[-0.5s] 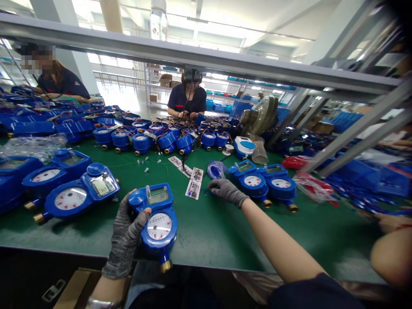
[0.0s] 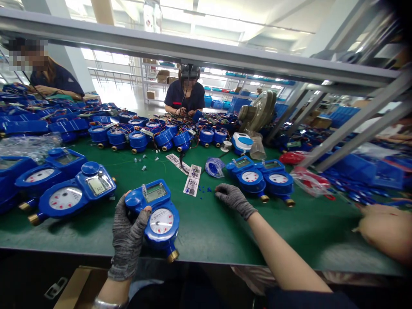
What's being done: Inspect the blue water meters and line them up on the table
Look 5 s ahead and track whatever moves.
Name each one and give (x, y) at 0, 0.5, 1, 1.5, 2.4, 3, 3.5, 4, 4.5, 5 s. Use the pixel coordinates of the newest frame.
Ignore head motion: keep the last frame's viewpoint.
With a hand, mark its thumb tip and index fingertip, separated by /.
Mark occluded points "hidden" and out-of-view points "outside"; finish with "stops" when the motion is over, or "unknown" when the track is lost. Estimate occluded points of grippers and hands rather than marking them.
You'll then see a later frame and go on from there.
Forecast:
blue water meter: (157, 213) (156, 213) (150, 209) (149, 207) (162, 212) (164, 208) (163, 208) (166, 208) (163, 207) (166, 216)
left hand: (148, 206)/(132, 192) (134, 203)/(131, 192) (135, 201)/(135, 188) (134, 202)/(134, 189) (156, 193)/(154, 177) (168, 231)/(155, 204) (164, 231)/(157, 207) (166, 232)/(159, 208) (167, 228)/(154, 209) (157, 234)/(157, 211)
right hand: (218, 193)/(215, 191) (216, 193)/(214, 192) (155, 215)/(154, 216) (142, 217)/(140, 214) (208, 197)/(207, 195) (203, 197)/(202, 198) (188, 197)/(185, 198) (188, 211)/(182, 204) (207, 194)/(203, 193) (203, 191)/(201, 191)

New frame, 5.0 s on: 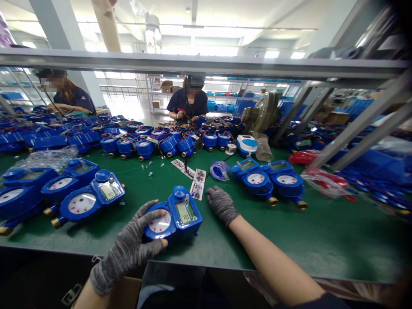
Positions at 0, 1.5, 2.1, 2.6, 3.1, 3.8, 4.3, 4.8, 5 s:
blue water meter: (171, 218) (177, 227) (177, 227) (175, 232) (147, 198) stops
blue water meter: (253, 177) (253, 177) (253, 177) (252, 175) (230, 192) (187, 226) stops
left hand: (164, 235)/(164, 214) (163, 205)/(169, 204) (162, 205)/(168, 205) (159, 252)/(160, 213) (153, 215)/(131, 199) (197, 251)/(188, 225) (194, 249)/(186, 228) stops
right hand: (209, 194)/(206, 195) (213, 235)/(204, 230) (201, 221)/(201, 231) (251, 168)/(258, 163) unknown

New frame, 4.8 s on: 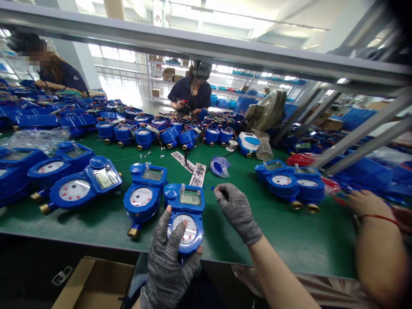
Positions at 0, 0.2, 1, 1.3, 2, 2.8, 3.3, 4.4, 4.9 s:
blue water meter: (185, 218) (184, 218) (188, 215) (184, 217) (184, 217) (180, 219) (172, 225) (175, 217) (192, 220)
left hand: (191, 241)/(184, 224) (191, 241)/(184, 223) (193, 242)/(189, 226) (188, 244)/(182, 228) (188, 243)/(182, 227) (191, 245)/(164, 220) (192, 248)/(163, 219) (193, 249)/(167, 218) (181, 244)/(170, 218)
right hand: (216, 192)/(215, 192) (205, 216)/(203, 218) (207, 227)/(201, 224) (216, 212)/(208, 204) (217, 187)/(215, 187) (195, 193)/(191, 191) (169, 213)/(169, 211) (173, 221)/(170, 218) (208, 204)/(200, 192)

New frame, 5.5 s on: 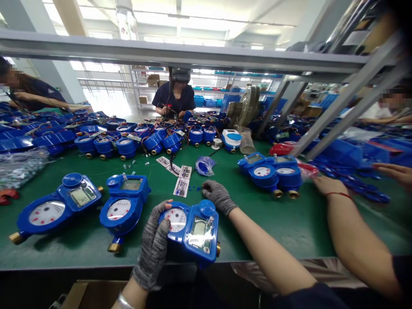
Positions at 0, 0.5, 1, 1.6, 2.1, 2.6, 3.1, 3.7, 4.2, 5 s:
blue water meter: (190, 228) (193, 222) (193, 223) (194, 221) (193, 223) (191, 226) (192, 224) (192, 224) (194, 221) (197, 218)
left hand: (167, 219)/(168, 207) (176, 204)/(178, 196) (179, 203)/(182, 197) (179, 203)/(181, 197) (178, 203)/(180, 198) (173, 206)/(177, 200) (173, 204)/(177, 199) (172, 204)/(177, 199) (179, 216)/(178, 198) (184, 214)/(176, 200)
right hand: (205, 190)/(204, 187) (209, 187)/(208, 189) (223, 227)/(220, 224) (230, 239)/(219, 231) (217, 226)/(215, 234) (201, 187)/(200, 186) (199, 185)/(200, 186) (203, 185)/(200, 185) (199, 183)/(197, 180) (210, 261)/(207, 255)

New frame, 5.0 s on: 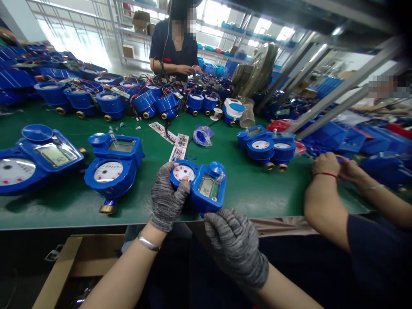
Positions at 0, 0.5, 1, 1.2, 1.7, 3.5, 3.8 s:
blue water meter: (114, 166) (114, 166) (114, 166) (114, 166) (114, 166) (137, 180) (131, 177)
blue water meter: (198, 184) (198, 185) (198, 185) (197, 185) (198, 184) hidden (183, 164)
left hand: (185, 179)/(176, 166) (184, 181)/(174, 167) (184, 181)/(174, 167) (183, 181)/(174, 168) (183, 180)/(174, 167) (113, 187)/(135, 162) (107, 181)/(103, 160)
right hand: (209, 220)/(207, 216) (210, 225)/(198, 218) (213, 226)/(201, 223) (215, 225)/(205, 219) (217, 225)/(209, 222) unknown

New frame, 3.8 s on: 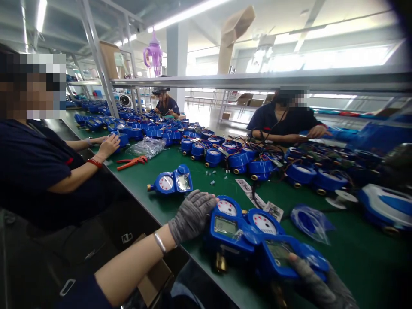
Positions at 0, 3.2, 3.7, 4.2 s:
blue water meter: (228, 227) (189, 186) stops
blue water meter: (276, 245) (207, 193) stops
right hand: (295, 258)/(298, 246) (365, 247)/(406, 248) outside outside/(396, 295)

